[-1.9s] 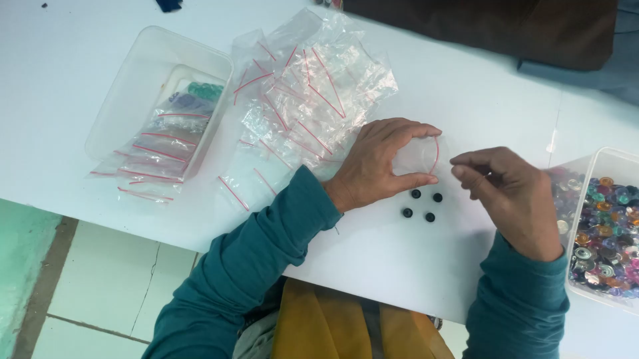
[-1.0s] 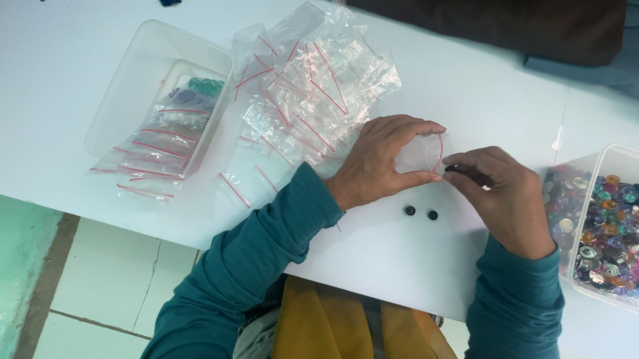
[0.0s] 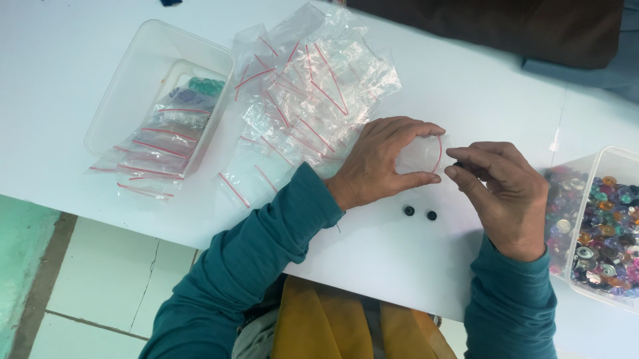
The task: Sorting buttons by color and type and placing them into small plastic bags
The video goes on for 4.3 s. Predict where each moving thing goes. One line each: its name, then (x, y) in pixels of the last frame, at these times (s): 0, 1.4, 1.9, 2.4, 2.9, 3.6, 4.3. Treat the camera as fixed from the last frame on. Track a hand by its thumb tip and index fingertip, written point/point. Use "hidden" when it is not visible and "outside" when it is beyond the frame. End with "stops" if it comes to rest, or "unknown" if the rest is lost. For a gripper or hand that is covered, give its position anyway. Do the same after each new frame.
small clear zip bag with red seal: (423, 155) (425, 159) (422, 161) (423, 162) (428, 168) (432, 159) (457, 156)
round black button: (409, 210) hidden (473, 160) (422, 158) hidden hidden hidden
round black button: (431, 215) hidden (479, 164) (460, 173) hidden hidden hidden
left hand: (440, 180)/(439, 133) (440, 185)/(442, 138) (438, 187)/(440, 141) (440, 188)/(440, 142) (442, 197)/(449, 148) (426, 180)/(442, 130) (436, 190)/(443, 139)
right hand: (449, 171)/(456, 153) (407, 244)/(397, 225) (466, 168)/(478, 153) (449, 182)/(459, 163) (472, 170)/(469, 162) (427, 180)/(430, 170) (450, 165)/(445, 167)

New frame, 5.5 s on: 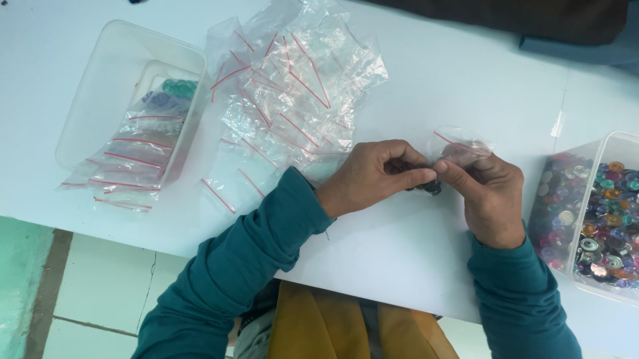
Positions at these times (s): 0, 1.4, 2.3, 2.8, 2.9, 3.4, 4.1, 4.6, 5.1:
small clear zip bag with red seal: (451, 160) (442, 146) (445, 145) (451, 141) (452, 142) (446, 146) (446, 137) (438, 134) (450, 141)
left hand: (431, 178)/(427, 169) (417, 158)/(423, 128) (423, 160)/(418, 169) (426, 183)/(419, 176) (429, 185)/(426, 171) (428, 187)/(426, 174) (420, 160)/(421, 159) (419, 160)/(409, 163) (420, 157)/(422, 151)
right hand: (434, 164)/(438, 165) (427, 174)/(431, 165) (434, 169)/(436, 169) (440, 167)/(440, 162) (438, 169)/(443, 164) (429, 174)/(433, 169) (434, 167)/(435, 157) (429, 168)/(437, 163) (448, 160)/(446, 153)

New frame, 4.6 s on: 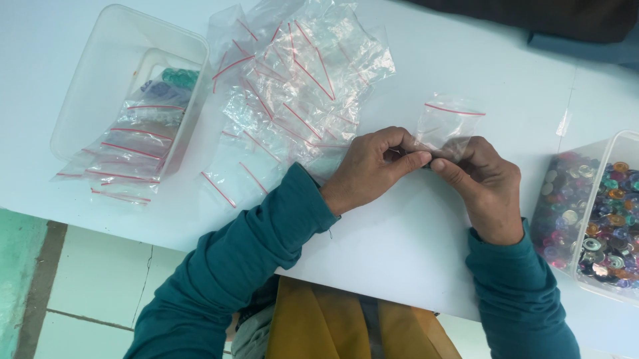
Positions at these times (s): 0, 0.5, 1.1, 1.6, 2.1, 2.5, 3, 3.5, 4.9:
small clear zip bag with red seal: (446, 131) (459, 138) (461, 142) (463, 144) (449, 139) (451, 143) (452, 148) (447, 139) (458, 164)
left hand: (427, 157)/(416, 159) (428, 154)/(430, 147) (431, 155)/(432, 152) (431, 155)/(423, 157) (433, 163)/(422, 163) (435, 167)/(425, 168) (434, 169)/(425, 167) (433, 164)/(425, 160) (437, 184)/(427, 178)
right hand: (436, 165)/(444, 161) (456, 157)/(453, 150) (450, 159)/(454, 151) (457, 158)/(458, 151) (460, 155)/(461, 157) (462, 157)/(464, 153) (482, 145)/(474, 146) (437, 162)/(438, 157) (442, 161)/(446, 154)

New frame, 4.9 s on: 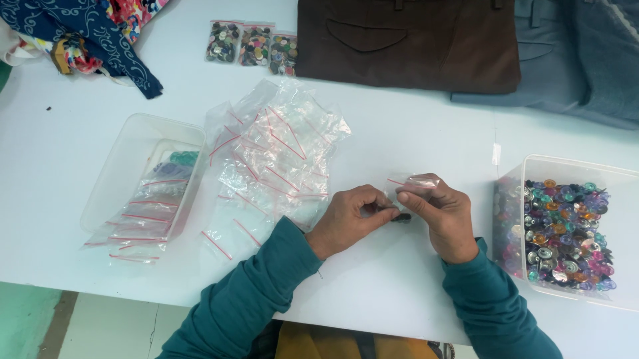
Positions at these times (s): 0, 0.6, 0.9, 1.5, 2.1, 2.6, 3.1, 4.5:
small clear zip bag with red seal: (409, 195) (405, 194) (400, 200) (391, 196) (393, 188) (396, 196) stops
left hand: (396, 214)/(388, 210) (390, 199)/(386, 188) (389, 196)/(386, 193) (387, 195)/(383, 196) (386, 192)/(382, 191) (389, 196)/(383, 198) (387, 193)/(381, 197) (393, 205)/(386, 204)
right hand: (397, 195)/(399, 189) (398, 197)/(399, 193) (391, 202)/(393, 199) (379, 209)/(378, 201) (409, 196)/(410, 192) (375, 213)/(375, 204) (371, 218)/(372, 213) (404, 196)/(400, 192)

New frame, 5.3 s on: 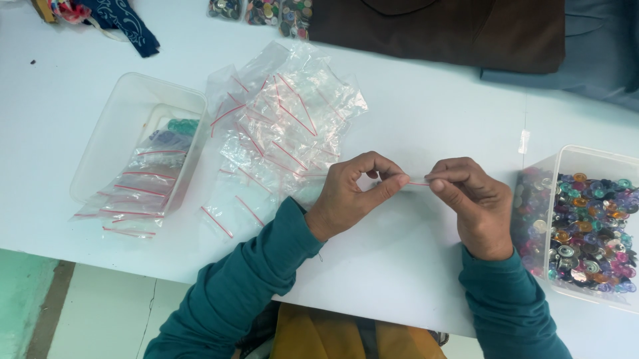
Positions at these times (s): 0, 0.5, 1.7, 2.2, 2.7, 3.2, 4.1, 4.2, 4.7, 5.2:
small clear zip bag with red seal: (412, 183) (412, 185) (415, 188) (412, 186) (402, 184) (401, 177) (415, 183) (415, 185) (407, 182) (386, 182)
left hand: (402, 180)/(400, 178) (408, 186)/(404, 182) (402, 174)/(403, 173) (396, 170)/(397, 170) (393, 164)/(392, 165) (390, 163)/(389, 164) (408, 182)/(408, 175) (407, 183)/(406, 175) (396, 171)/(397, 165) (351, 171)/(356, 165)
right hand: (433, 180)/(430, 176) (424, 185)/(422, 180) (380, 206)/(383, 201) (384, 201)/(386, 199) (394, 200)/(397, 197) (414, 187)/(416, 184) (426, 179)/(425, 176) (425, 180)/(425, 178) (383, 193)/(385, 187) (384, 189)/(381, 182)

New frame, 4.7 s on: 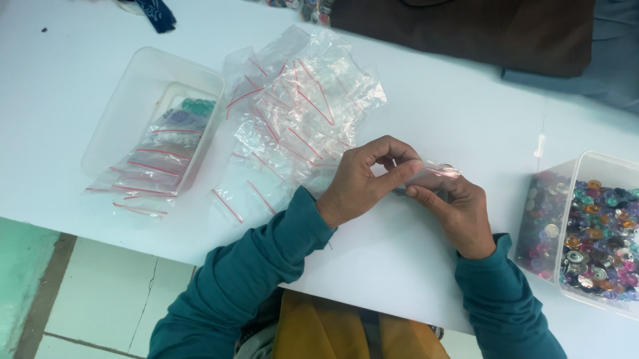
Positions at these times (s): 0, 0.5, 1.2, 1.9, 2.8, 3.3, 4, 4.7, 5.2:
small clear zip bag with red seal: (423, 178) (405, 178) (224, 97) (190, 110) stops
left hand: (417, 166)/(418, 160) (377, 163)/(381, 158) (159, 152)/(151, 126) (137, 141)/(152, 130) (556, 220)/(549, 238) (561, 222)/(561, 200) (546, 230)/(560, 206) (536, 239)/(556, 234) (532, 246)/(562, 221)
right hand: (399, 188)/(401, 182) (403, 184)/(400, 177) (207, 112)/(203, 106) (180, 136)/(165, 109) (626, 284)/(638, 227) (585, 281)/(630, 222) outside outside/(635, 237) (590, 270)/(618, 215)

